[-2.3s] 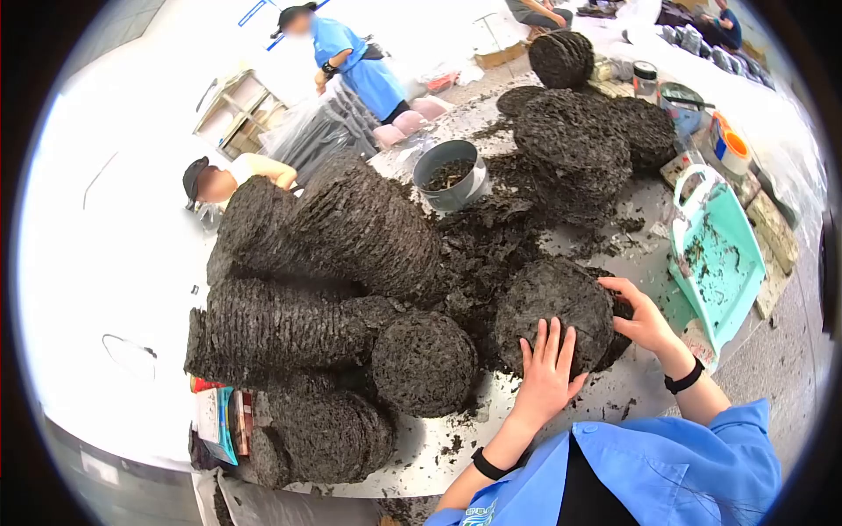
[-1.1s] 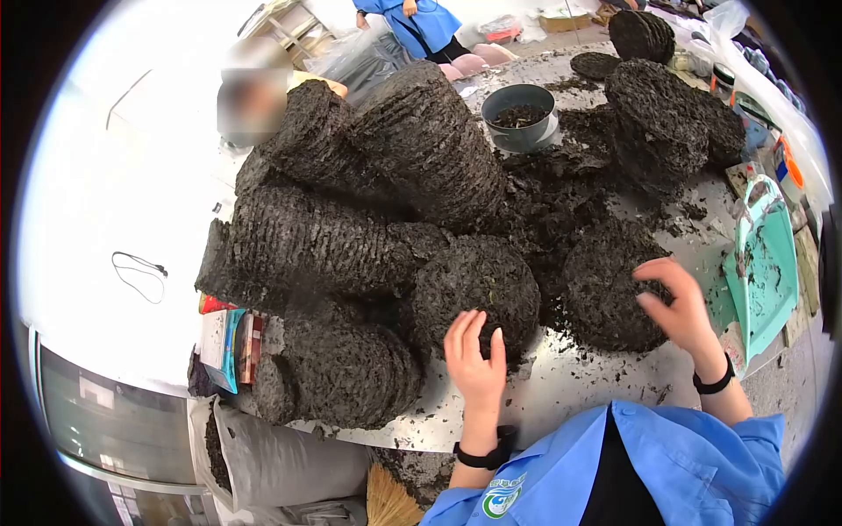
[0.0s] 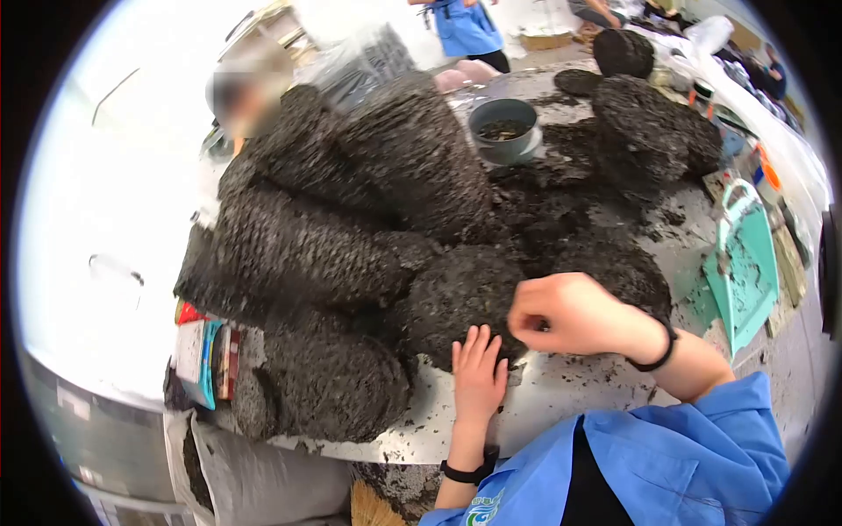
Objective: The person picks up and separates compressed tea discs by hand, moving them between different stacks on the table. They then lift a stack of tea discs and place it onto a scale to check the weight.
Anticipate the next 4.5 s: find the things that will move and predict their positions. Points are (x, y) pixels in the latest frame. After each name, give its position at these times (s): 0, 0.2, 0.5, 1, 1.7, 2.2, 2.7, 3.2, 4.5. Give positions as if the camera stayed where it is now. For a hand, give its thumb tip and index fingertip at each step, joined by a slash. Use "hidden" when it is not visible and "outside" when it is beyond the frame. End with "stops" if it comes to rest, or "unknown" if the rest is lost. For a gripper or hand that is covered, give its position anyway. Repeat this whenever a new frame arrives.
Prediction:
dark round tea disc: (609, 272) (609, 272) (621, 282) (613, 285) (451, 306) (480, 305) (480, 305) (480, 305) hidden
dark round tea disc: hidden hidden hidden hidden (632, 283) (620, 287) (620, 284) (629, 254) (463, 310)
dark round tea disc: hidden hidden hidden hidden hidden hidden hidden (662, 293) (615, 285)
left hand: (504, 361)/(498, 337) (497, 357)/(493, 344) (613, 349)/(615, 316) (643, 340)/(640, 292) (397, 330)/(395, 318) (629, 353)/(636, 309) (625, 351)/(631, 313) (605, 311)/(603, 277) (623, 342)/(628, 303)
right hand: (526, 332)/(532, 330) (724, 291)/(722, 293) (707, 350)/(697, 340) (716, 410)/(694, 400) (683, 289)/(680, 275) (619, 244)/(619, 240) (662, 240)/(662, 239) (735, 271)/(736, 254) (667, 294)/(662, 278)

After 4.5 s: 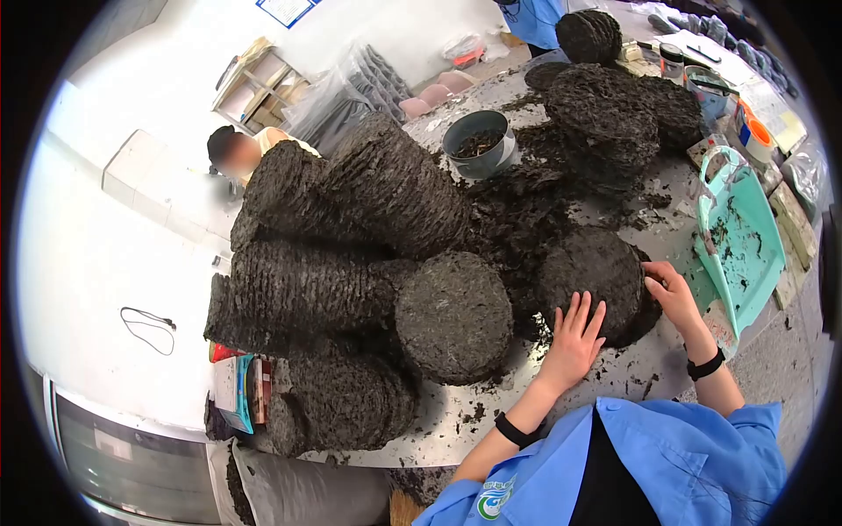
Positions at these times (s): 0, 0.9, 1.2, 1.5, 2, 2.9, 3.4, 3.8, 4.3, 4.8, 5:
dark round tea disc: (591, 284) (461, 287) (480, 290) hidden hidden hidden hidden hidden hidden hidden hidden
dark round tea disc: hidden (598, 275) (544, 234) (521, 271) (533, 260) (453, 296) (451, 292) (452, 290) (435, 300) (435, 302) (443, 317)
left hand: (603, 340)/(602, 302) (413, 337)/(420, 313) (434, 334)/(445, 311) (456, 326)/(468, 301) (425, 379)/(431, 375) (417, 362)/(421, 366) (415, 366)/(419, 368) (405, 372)/(407, 373) (423, 369)/(425, 372) (411, 389)/(411, 380) (398, 407)/(401, 406)
right hand: (648, 285)/(643, 269) (653, 282)/(644, 263) (614, 293)/(605, 266) (604, 265)/(605, 229) (586, 259)/(568, 259) (487, 290)/(515, 263) (489, 283)/(509, 263) (492, 283)/(508, 264) (479, 297)/(481, 274) (473, 297)/(478, 270) (485, 297)/(484, 259)

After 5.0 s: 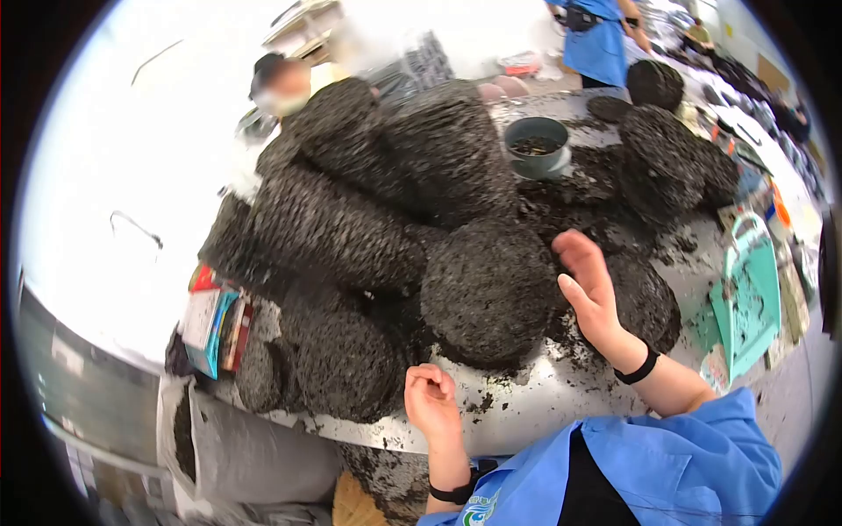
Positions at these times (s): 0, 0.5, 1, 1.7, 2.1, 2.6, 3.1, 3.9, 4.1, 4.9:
dark round tea disc: (634, 302) (646, 299) (627, 301) (565, 245) (518, 254) (548, 282) (548, 282) hidden hidden hidden
dark round tea disc: hidden hidden hidden (660, 284) (664, 281) (658, 275) (584, 217) (509, 285) (509, 285) hidden
dark round tea disc: hidden hidden hidden hidden hidden hidden (697, 274) (646, 267) (649, 260) hidden
left hand: (425, 377)/(429, 376) (648, 353)/(660, 330) (642, 350)/(632, 304) (533, 287)/(529, 267) (464, 295)/(472, 272) (655, 341)/(649, 298) (574, 261)/(574, 238) (578, 295)/(592, 285) (586, 317)/(586, 295) (513, 318)/(497, 291)
right hand: (561, 274)/(565, 239) (729, 308)/(722, 301) (682, 316)/(688, 301) (696, 315)/(688, 300) (703, 317)/(688, 298) (699, 318)/(686, 291) (724, 296)/(713, 283) (707, 276)/(704, 256) (697, 269)/(683, 256) (654, 295)/(646, 275)

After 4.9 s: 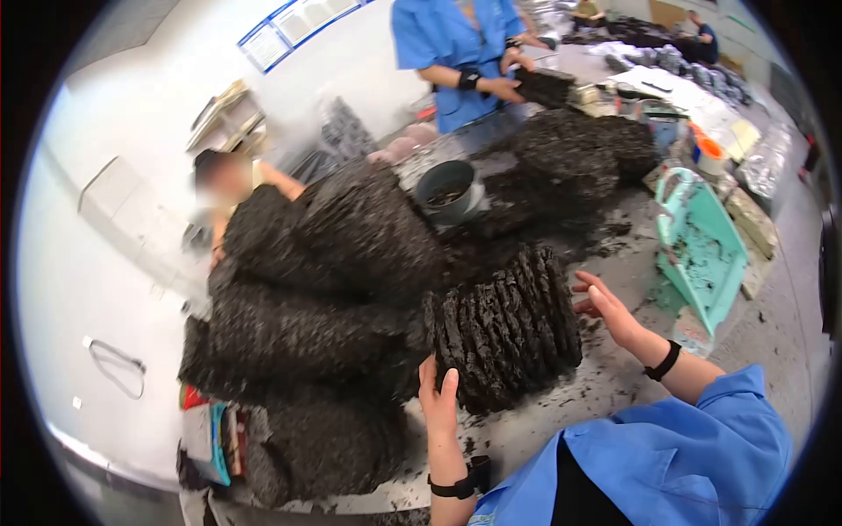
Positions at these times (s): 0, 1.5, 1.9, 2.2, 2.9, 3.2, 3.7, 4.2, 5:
stack of dark tea discs: (503, 329) (526, 325) (527, 330) (523, 340) (582, 246) (611, 255) (578, 273) (581, 283) (636, 160)
left hand: (453, 370)/(435, 349) (495, 381)/(462, 360) (441, 398)/(452, 367) (462, 385)/(460, 367) (609, 370)/(574, 309) (579, 339)/(534, 285) (539, 342)/(506, 318) (531, 363)/(536, 326) (594, 368)/(593, 340)
right hand: (583, 302)/(575, 283) (576, 346)/(579, 292) (606, 347)/(586, 297) (579, 381)/(583, 308) (658, 293)/(630, 277) (643, 311)/(658, 259) (626, 339)/(651, 267) (606, 357)/(632, 292) (705, 205)/(679, 194)

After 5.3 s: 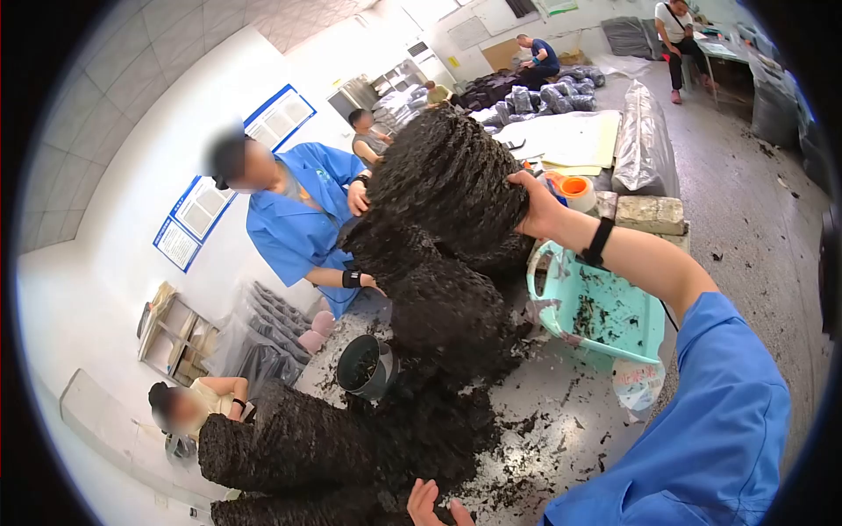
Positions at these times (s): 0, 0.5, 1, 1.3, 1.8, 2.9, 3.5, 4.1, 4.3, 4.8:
stack of dark tea discs: (447, 181) (448, 211) (458, 216) (458, 214) (457, 214) (455, 215) stops
left hand: (457, 501)/(435, 485) (446, 485)/(430, 471) (454, 474)/(441, 464) (459, 475)/(444, 464) (462, 473)/(445, 465) (465, 473)/(450, 463) stops
right hand: (509, 176)/(489, 182) (483, 199)/(475, 208) (517, 232)/(521, 230) (506, 233)/(512, 226) (508, 233)/(515, 230) (509, 237)/(511, 231) (512, 238)/(515, 234) (503, 240)/(507, 233) (501, 245)/(509, 237) (503, 248)/(509, 242)

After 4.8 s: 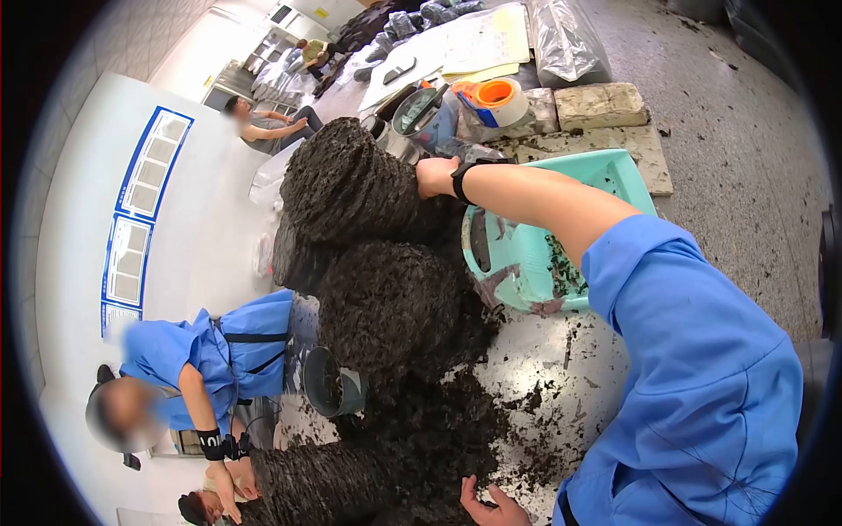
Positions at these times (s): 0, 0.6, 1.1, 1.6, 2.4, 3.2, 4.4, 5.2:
stack of dark tea discs: (350, 184) (350, 183) (351, 179) (345, 181) (346, 181) (345, 182) hidden (318, 334)
stack of dark tea discs: hidden hidden hidden hidden hidden hidden outside (469, 516)
left hand: (490, 486)/(471, 480) (490, 486)/(471, 480) (489, 489)/(470, 484) (493, 501)/(473, 496) (492, 492)/(472, 488) (491, 495)/(472, 490) outside outside
right hand: (427, 197)/(432, 186) (423, 197)/(428, 189) (424, 193)/(431, 189) (413, 186)/(411, 183) (416, 195)/(414, 184) (441, 184)/(444, 183) outside (526, 505)/(481, 471)

